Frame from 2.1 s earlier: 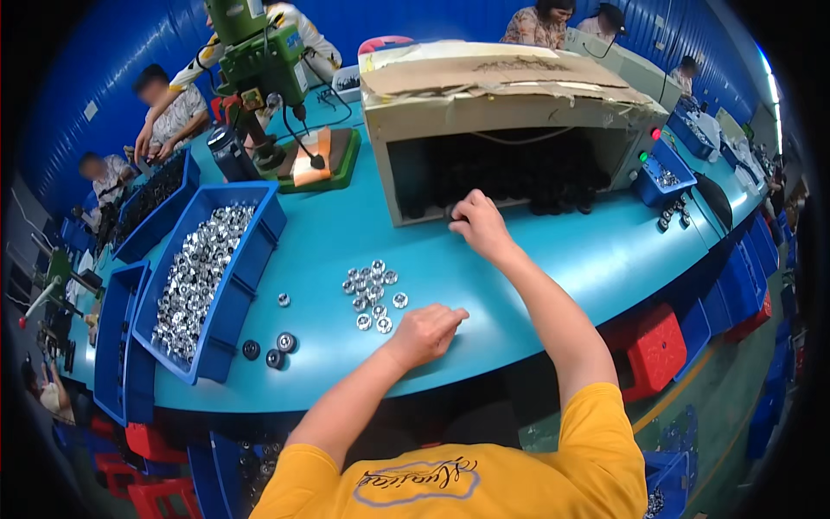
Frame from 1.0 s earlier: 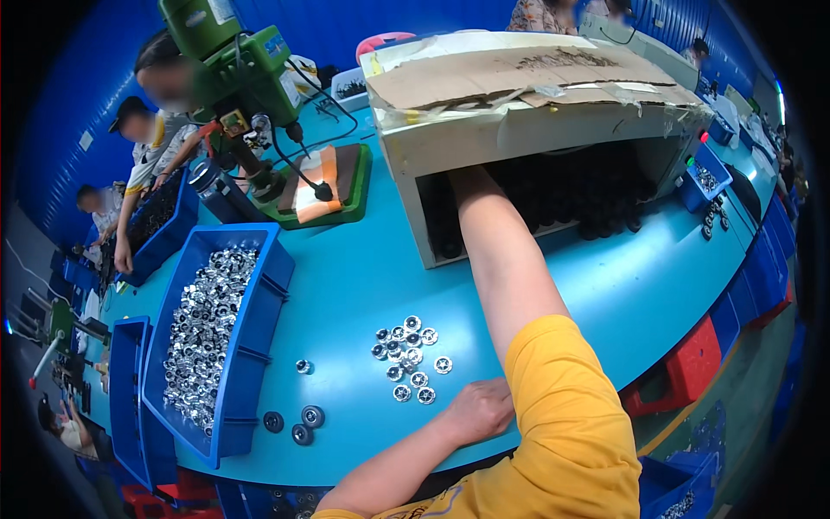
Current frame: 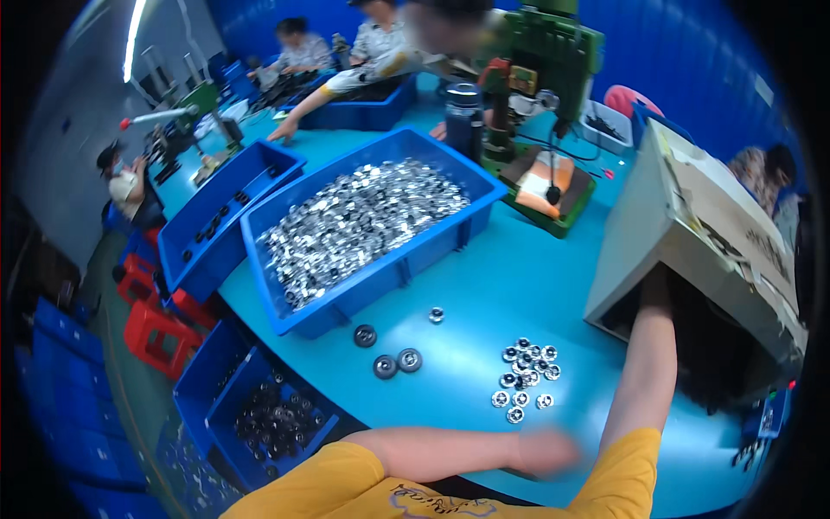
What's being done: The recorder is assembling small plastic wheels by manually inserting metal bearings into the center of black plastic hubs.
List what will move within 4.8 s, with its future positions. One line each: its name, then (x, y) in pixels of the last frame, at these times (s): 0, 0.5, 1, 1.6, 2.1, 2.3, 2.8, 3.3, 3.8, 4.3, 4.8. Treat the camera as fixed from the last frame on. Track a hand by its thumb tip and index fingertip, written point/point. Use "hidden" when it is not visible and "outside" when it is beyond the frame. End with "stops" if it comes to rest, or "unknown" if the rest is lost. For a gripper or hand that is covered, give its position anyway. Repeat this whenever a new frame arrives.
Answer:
left hand: (560, 469)/(575, 463) (557, 459)/(574, 459) (561, 449)/(573, 451) (567, 445)/(579, 445) (575, 384)/(581, 370) (573, 385)/(570, 380) (572, 385)/(568, 385) (571, 376)/(572, 374) (568, 379)/(562, 379) (579, 393)/(574, 388) (578, 394)/(575, 387)
right hand: (652, 227)/(668, 215) (639, 325)/(636, 313) (627, 382)/(647, 358) (629, 360)/(638, 351) (576, 385)/(584, 381) (570, 390)/(575, 384) (577, 388)/(573, 387) (569, 388)/(578, 385) (569, 388)/(573, 386) (586, 387)/(579, 392) (586, 392)/(579, 390)

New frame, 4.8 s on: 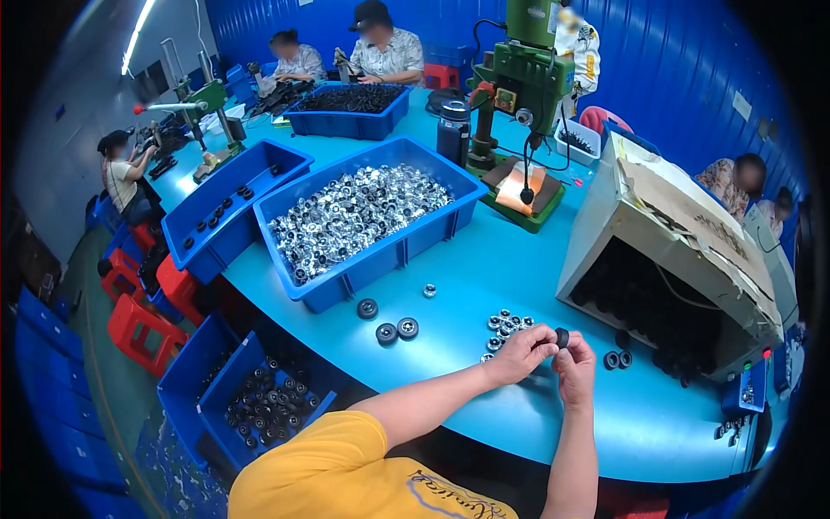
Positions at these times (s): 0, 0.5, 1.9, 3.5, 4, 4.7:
black rubber tire: (562, 337) (561, 338) (554, 339) (552, 335) (548, 331) (537, 332)
chrome wheel hub: hidden hidden hidden (561, 341) (552, 340) (543, 336)
left hand: (556, 351)/(553, 348) (558, 351)/(553, 351) (557, 350)/(557, 340) (544, 335)/(551, 327) (548, 339)/(554, 326) (542, 335)/(547, 326)
right hand: (563, 350)/(557, 352) (561, 348)/(558, 352) (561, 350)/(555, 353) (549, 349)/(563, 338) (552, 348)/(558, 340) (538, 351)/(548, 331)

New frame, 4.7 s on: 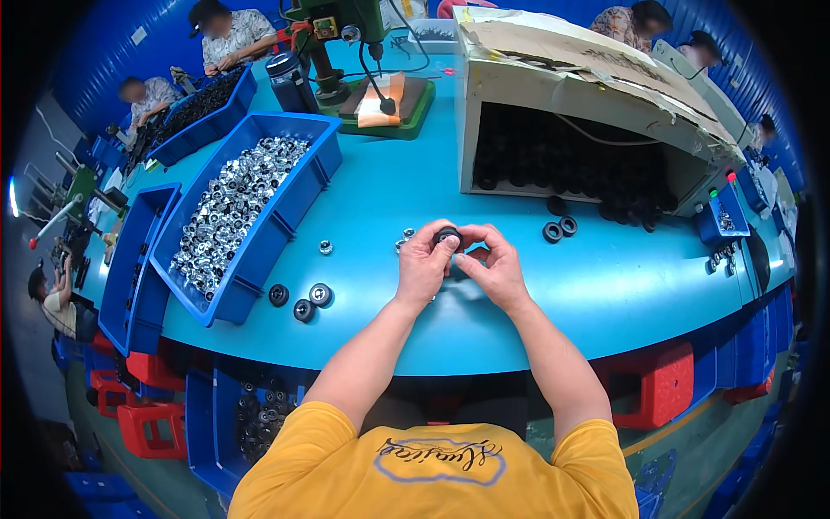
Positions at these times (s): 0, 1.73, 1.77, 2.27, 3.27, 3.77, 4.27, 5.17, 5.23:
black rubber tire: (447, 239) (465, 239) (466, 239) (467, 242) (449, 235) (448, 234) (443, 238) (447, 233) (447, 233)
chrome wheel hub: (450, 241) (468, 243) (468, 241) hidden hidden hidden hidden hidden hidden
left hand: (455, 240)/(457, 228) (462, 247)/(464, 218) (462, 247)/(465, 218) (465, 254)/(469, 225) (441, 230)/(449, 219) (441, 230)/(447, 220) (435, 227)/(441, 222) stops
right hand: (457, 258)/(459, 233) (474, 241)/(471, 231) (475, 240)/(471, 231) (471, 243)/(470, 237) (452, 250)/(456, 234) (452, 251)/(458, 232) (450, 256)/(454, 236) (452, 249)/(455, 234) (451, 248)/(455, 235)

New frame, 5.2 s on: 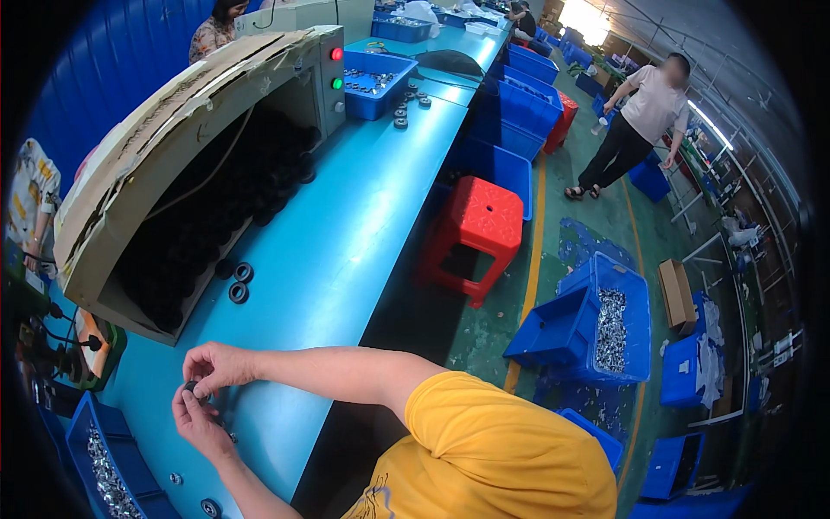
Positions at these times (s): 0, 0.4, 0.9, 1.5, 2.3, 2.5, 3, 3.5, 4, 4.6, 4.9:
black rubber tire: (191, 388) (190, 387) (193, 388) (198, 388) (201, 395) (206, 391) stops
left hand: (183, 393)/(188, 384) (188, 390)/(184, 378) (204, 388)/(185, 373) (211, 386)/(188, 370) (217, 390)/(191, 383) (219, 387)/(197, 376) (223, 388)/(199, 377) (207, 391)/(199, 375) (196, 392)/(203, 379) stops
right hand: (199, 397)/(192, 385) (197, 390)/(192, 382) (194, 383)/(191, 376) (199, 372)/(191, 363) (207, 395)/(205, 382) (205, 388)/(213, 387) (205, 388)/(222, 395) (204, 381)/(222, 392) (206, 393)/(222, 397) (209, 397)/(223, 403) (209, 398)/(222, 405)

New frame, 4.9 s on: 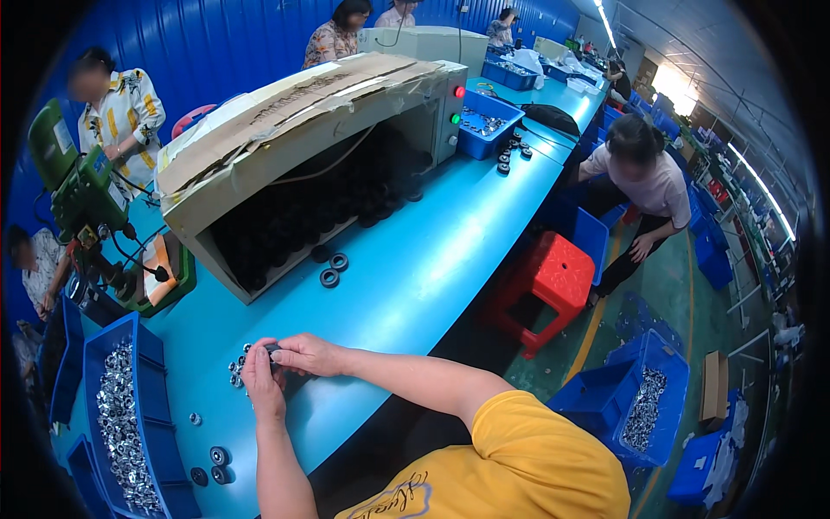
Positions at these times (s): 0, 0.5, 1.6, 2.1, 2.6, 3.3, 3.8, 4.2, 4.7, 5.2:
black rubber tire: (272, 352) (223, 344) (263, 362) (279, 359) (281, 357) (280, 349) (272, 350) (250, 353) (180, 419) (185, 433)
chrome wheel hub: hidden hidden (263, 361) hidden hidden hidden (272, 350) (250, 353) (225, 391) (206, 423)
left hand: (258, 348)/(272, 344) (199, 340)/(207, 332) (281, 352)/(256, 349) (296, 359)/(269, 347) (300, 359)/(273, 345) (297, 358)/(274, 338) (289, 357)/(263, 341) (263, 356)/(241, 350) (190, 420)/(178, 424) (223, 438)/(198, 429)
right hand: (273, 357)/(281, 368) (286, 339)/(297, 353) (287, 328)/(299, 345) (286, 343)/(290, 351) (280, 351)/(284, 357) (282, 329)/(281, 350) (283, 344)/(278, 347) (284, 336)/(279, 335) (282, 349)/(279, 344) (286, 352)/(283, 348)

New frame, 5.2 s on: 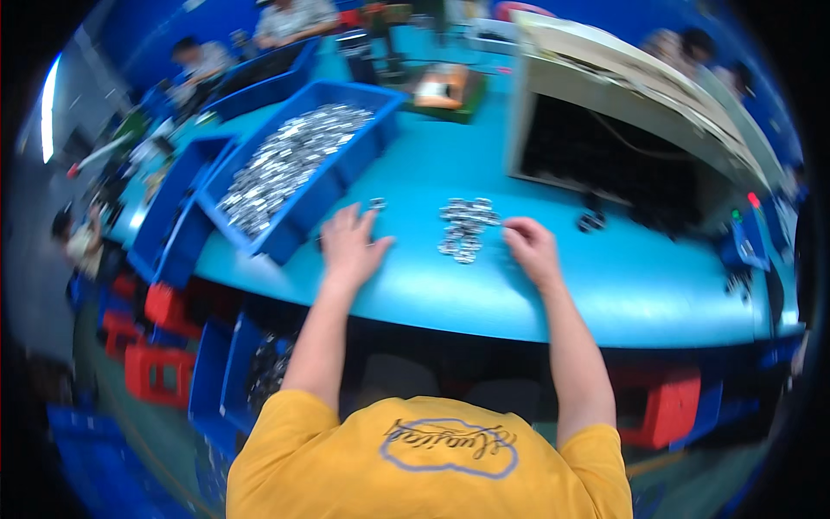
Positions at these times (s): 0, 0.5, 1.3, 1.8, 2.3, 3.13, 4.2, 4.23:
chrome wheel hub: (381, 217) (340, 222) stops
black rubber tire: (585, 223) (585, 223) (489, 203) (484, 213) (465, 198) (478, 203) (431, 177) (433, 178)
black rubber tire: (598, 221) (600, 219) (509, 148) (509, 148) (513, 167) (507, 175) (509, 178) (498, 177)
left hand: (378, 239)/(365, 215) (458, 235)/(463, 220) (480, 216)/(481, 204) (478, 215)/(476, 218) (459, 201)/(464, 202) (474, 209)/(476, 212) (434, 180)/(438, 179) (432, 178)/(437, 177)
right hand: (502, 235)/(501, 230) (601, 232)/(602, 222) (484, 213)/(485, 215) (498, 204)/(497, 211) (505, 196)/(509, 187) (484, 212)/(485, 203) (495, 201)/(498, 200) (491, 201)/(494, 198)

